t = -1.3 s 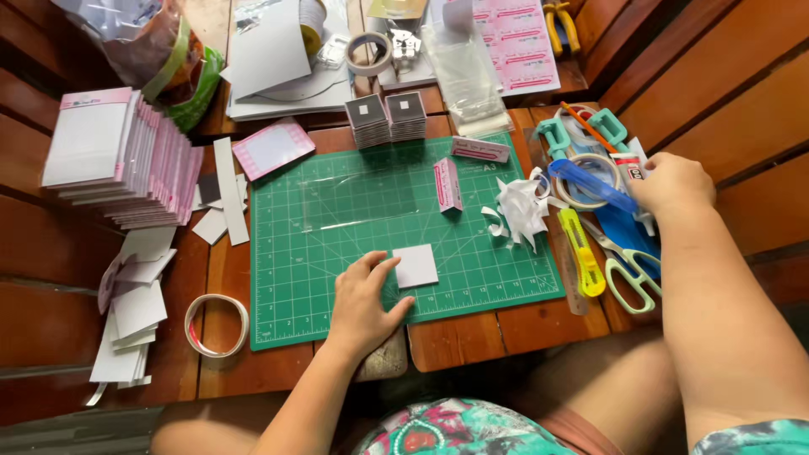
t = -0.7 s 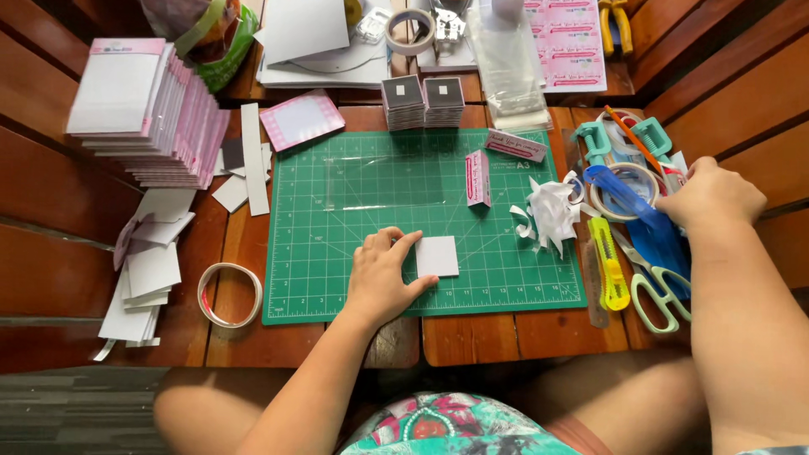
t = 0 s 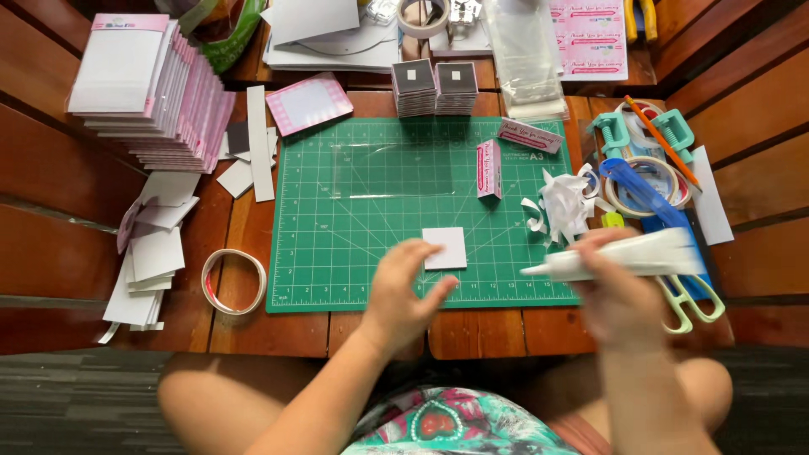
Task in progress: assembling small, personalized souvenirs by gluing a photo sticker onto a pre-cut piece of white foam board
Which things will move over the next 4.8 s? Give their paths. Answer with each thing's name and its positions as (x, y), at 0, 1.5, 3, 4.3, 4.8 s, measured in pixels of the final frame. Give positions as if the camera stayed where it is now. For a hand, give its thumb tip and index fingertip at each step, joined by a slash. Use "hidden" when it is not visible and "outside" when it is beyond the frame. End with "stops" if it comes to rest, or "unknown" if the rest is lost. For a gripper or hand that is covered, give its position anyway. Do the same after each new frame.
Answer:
white glue tube: (622, 258) (498, 221) (505, 225) (481, 198) (476, 198)
small white glue cap: (533, 269) (438, 222) (448, 222) (354, 198) (354, 198)
left hand: (456, 280)/(446, 249) (440, 218)/(431, 201) (450, 230)/(449, 219) (426, 252)/(416, 207) (428, 253)/(420, 212)
right hand: (584, 254)/(596, 244) (482, 210)/(477, 201) (497, 216)/(487, 205) (443, 197)/(455, 193) (437, 200)/(451, 196)

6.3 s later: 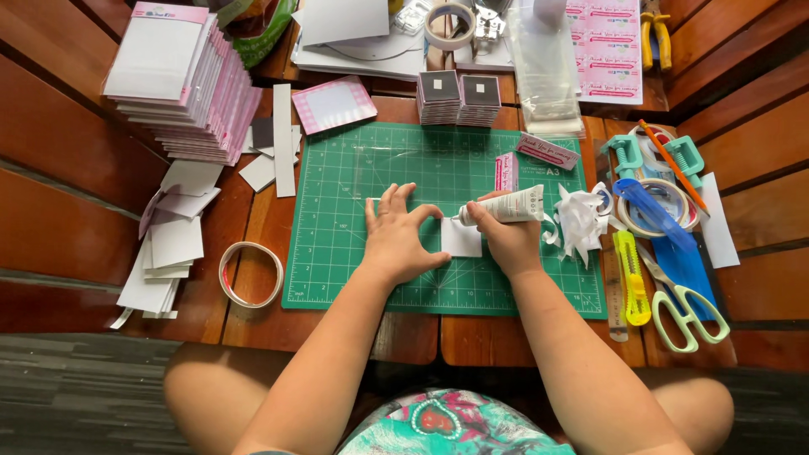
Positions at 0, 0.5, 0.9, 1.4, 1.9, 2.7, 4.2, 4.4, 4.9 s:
white glue tube: (504, 207) (517, 210) (526, 211) (532, 212) (534, 218) (535, 234) (522, 239) (517, 238) (507, 236)
right hand: (467, 202)/(479, 201) (480, 205)/(491, 204) (490, 203)/(501, 203) (498, 202)/(508, 204) (500, 207)/(510, 210) (501, 228)/(512, 228) (483, 239)/(491, 235) (478, 239)/(487, 234) (469, 239)/(479, 233)

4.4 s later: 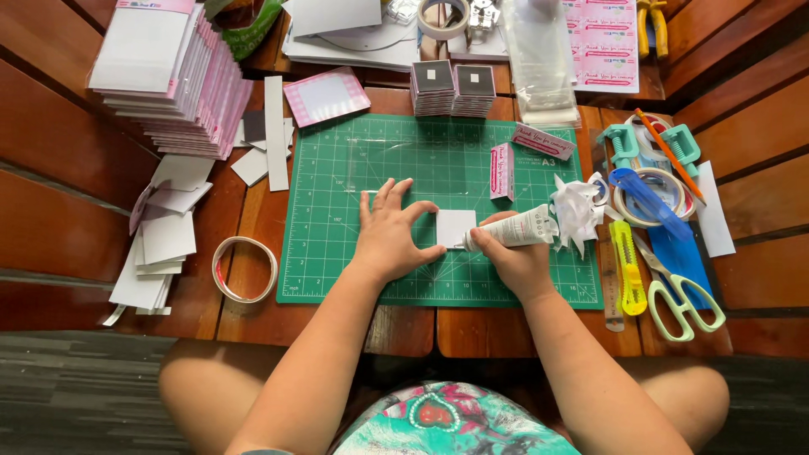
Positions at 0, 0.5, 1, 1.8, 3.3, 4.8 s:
white glue tube: (512, 230) (502, 229) (493, 227) (492, 223) (502, 199) (516, 211)
right hand: (473, 231)/(482, 226) (463, 231)/(473, 225) (453, 231)/(463, 226) (450, 229)/(460, 224) (462, 196)/(475, 196) (477, 209)/(488, 207)

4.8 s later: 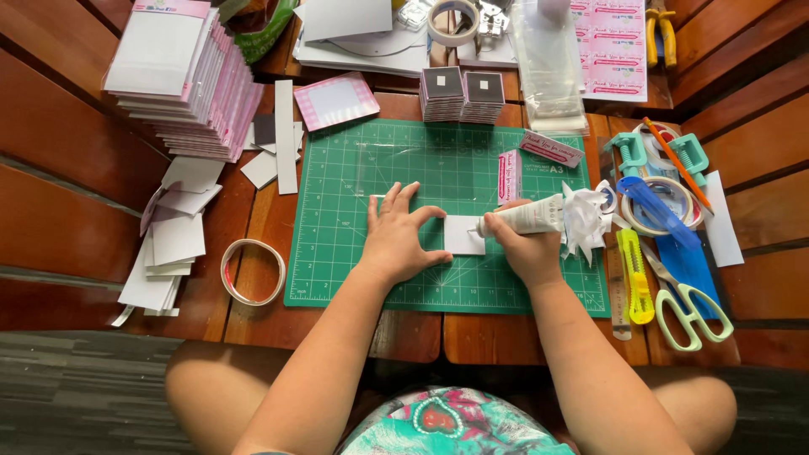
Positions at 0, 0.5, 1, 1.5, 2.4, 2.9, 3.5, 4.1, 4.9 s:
white glue tube: (525, 217) (527, 229) (504, 229) (533, 233) (578, 242) (552, 233) (551, 217) (552, 208) (552, 207)
small white glue cap: (378, 196) (378, 196) (378, 196) (378, 196) (386, 210) (390, 217) (470, 214) (488, 225) (490, 225)
right hand: (485, 215)/(497, 213) (490, 225)/(499, 224) (464, 229)/(475, 225) (495, 229)/(504, 227) (597, 252)/(580, 226) (579, 233)/(549, 219) (541, 214)/(527, 200) (548, 202)/(523, 205) (545, 205)/(523, 207)

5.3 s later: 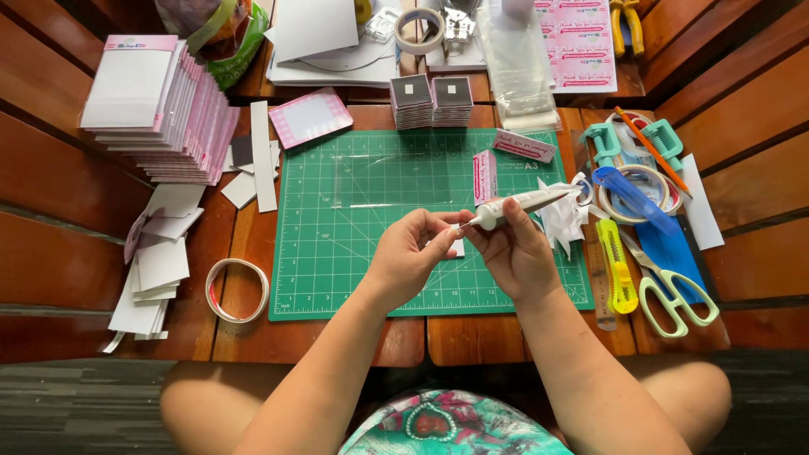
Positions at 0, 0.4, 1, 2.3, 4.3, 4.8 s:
white-backed photo sticker with notched corners: (134, 235) (134, 235) (134, 235) (134, 235) (129, 236) (118, 224)
left hand: (458, 232)/(458, 233) (456, 232)/(455, 235) (457, 226)/(436, 218) (447, 213)/(449, 249) (132, 249)/(110, 243) (97, 238)/(106, 229)
right hand: (512, 202)/(491, 205) (511, 203)/(490, 205) (487, 209)/(481, 209) (492, 218)/(483, 206) unknown

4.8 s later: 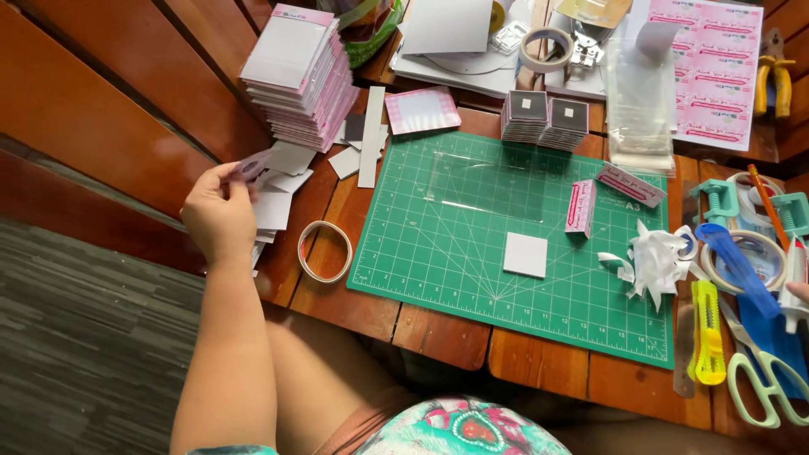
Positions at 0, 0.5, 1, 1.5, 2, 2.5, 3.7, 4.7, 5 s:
white foam board square: (526, 254) (526, 254) (526, 254) (526, 254) (526, 254) (529, 251) (535, 236) (637, 290) (645, 295)
white-backed photo sticker with notched corners: (254, 166) (319, 179) (508, 265) (462, 236) (460, 255) (454, 253) (455, 249) (455, 250) (485, 255)
left hand: (236, 173)/(245, 167) (312, 189)/(282, 156) (493, 266)/(500, 241) (444, 238)/(442, 218) (443, 255)/(446, 229) (443, 257)/(447, 224) (548, 268)/(537, 211) (434, 273)/(440, 226) (465, 280)/(465, 233)

